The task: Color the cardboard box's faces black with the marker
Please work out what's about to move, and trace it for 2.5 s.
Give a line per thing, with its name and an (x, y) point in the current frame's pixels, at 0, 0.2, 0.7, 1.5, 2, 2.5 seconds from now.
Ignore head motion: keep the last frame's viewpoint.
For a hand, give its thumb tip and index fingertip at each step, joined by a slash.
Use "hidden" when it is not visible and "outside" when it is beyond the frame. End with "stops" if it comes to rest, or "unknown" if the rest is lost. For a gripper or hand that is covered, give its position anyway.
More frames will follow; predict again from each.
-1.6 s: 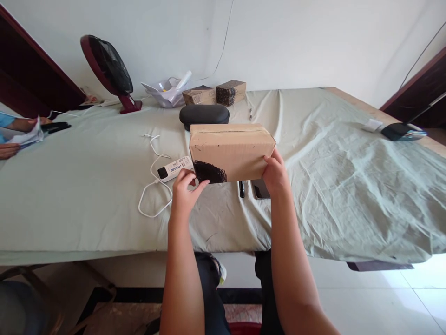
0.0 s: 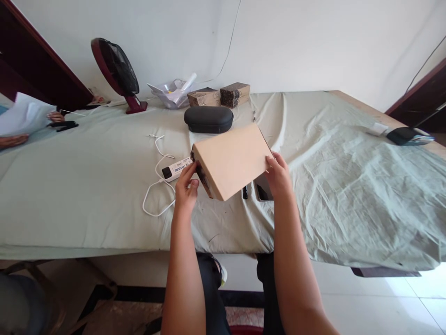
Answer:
cardboard box with black-colored corner: (231, 161) (229, 165) (230, 166) (227, 177) (225, 176) (213, 175)
left hand: (195, 179)/(198, 162) (192, 184)/(194, 161) (213, 197)/(188, 159) (209, 183)/(199, 158) (201, 176)/(206, 156) (181, 172)/(180, 159)
right hand: (267, 156)/(267, 154) (261, 161)/(262, 153) (273, 152)/(263, 160) (262, 153)/(249, 159) unknown

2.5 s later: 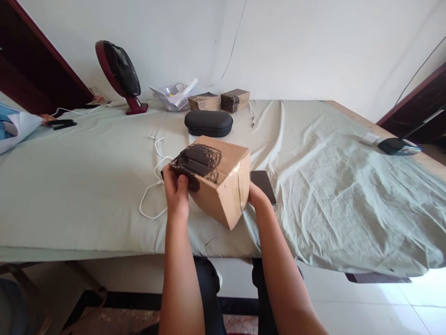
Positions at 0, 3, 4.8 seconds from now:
cardboard box with black-colored corner: (213, 179) (205, 163) (202, 165)

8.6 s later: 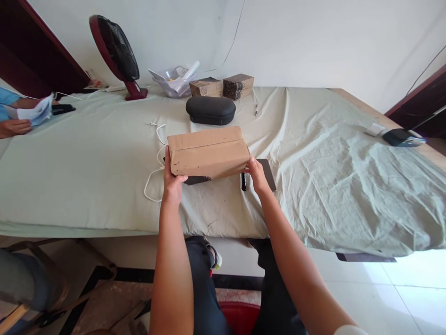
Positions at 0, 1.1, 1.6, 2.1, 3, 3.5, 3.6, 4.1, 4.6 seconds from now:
cardboard box with black-colored corner: (208, 154) (220, 156) (220, 152) (222, 162) (225, 160) (225, 157) (225, 156) (222, 157) (213, 159)
left hand: (187, 174)/(170, 145) (199, 174)/(184, 149) (200, 174)/(185, 156) (195, 169)/(183, 155) (198, 173)/(191, 161) (196, 172)/(190, 158) (195, 173)/(189, 157) (193, 177)/(189, 154) (187, 168)/(178, 152)
right hand: (250, 156)/(237, 156) (256, 157)/(250, 143) (257, 157)/(252, 142) (249, 161)/(251, 140) (260, 153)/(255, 145) (260, 154)/(256, 148) (260, 154)/(256, 147) (256, 154)/(253, 143) (252, 155)/(247, 146)

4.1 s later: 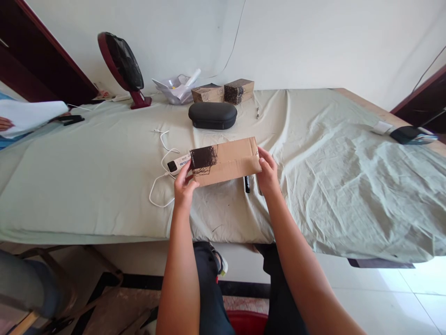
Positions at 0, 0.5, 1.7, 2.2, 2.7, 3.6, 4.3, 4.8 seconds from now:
cardboard box with black-colored corner: (225, 161) (216, 164) (202, 166) (199, 172) (203, 175) (208, 174) stops
black marker: (247, 184) (247, 184) (251, 168) (247, 172) (247, 170) (247, 165) (248, 163) (247, 171)
black marker cap: hidden hidden (251, 165) (247, 169) (245, 167) (243, 162) (245, 158) (245, 168)
left hand: (197, 182)/(192, 160) (191, 174)/(182, 157) (188, 171)/(161, 164) (179, 179)/(159, 172) (180, 179)/(163, 170) (183, 175)/(170, 164) (184, 173)/(171, 161) (187, 173)/(172, 161)
right hand: (259, 158)/(255, 147) (254, 159)/(249, 150) (243, 180)/(243, 169) (250, 179)/(248, 174) unknown

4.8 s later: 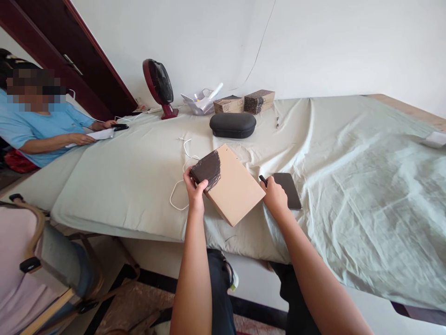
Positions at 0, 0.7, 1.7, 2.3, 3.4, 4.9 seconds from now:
cardboard box with black-colored corner: (227, 184) (227, 184) (224, 183) (222, 183) (222, 185) (216, 185)
black marker: (265, 181) (264, 181) (283, 202) (290, 178) (248, 197) (257, 195)
black marker cap: (262, 178) (261, 178) (258, 188) stops
left hand: (205, 180)/(192, 167) (205, 180)/(193, 167) (202, 180)/(189, 164) (202, 182)/(187, 162) (210, 188)/(194, 159) (199, 184)/(183, 164)
right hand: (262, 183)/(264, 185) (264, 185)/(263, 186) (269, 195)/(267, 177) (277, 175)/(267, 169) (228, 190)/(232, 189) (235, 189)/(237, 187)

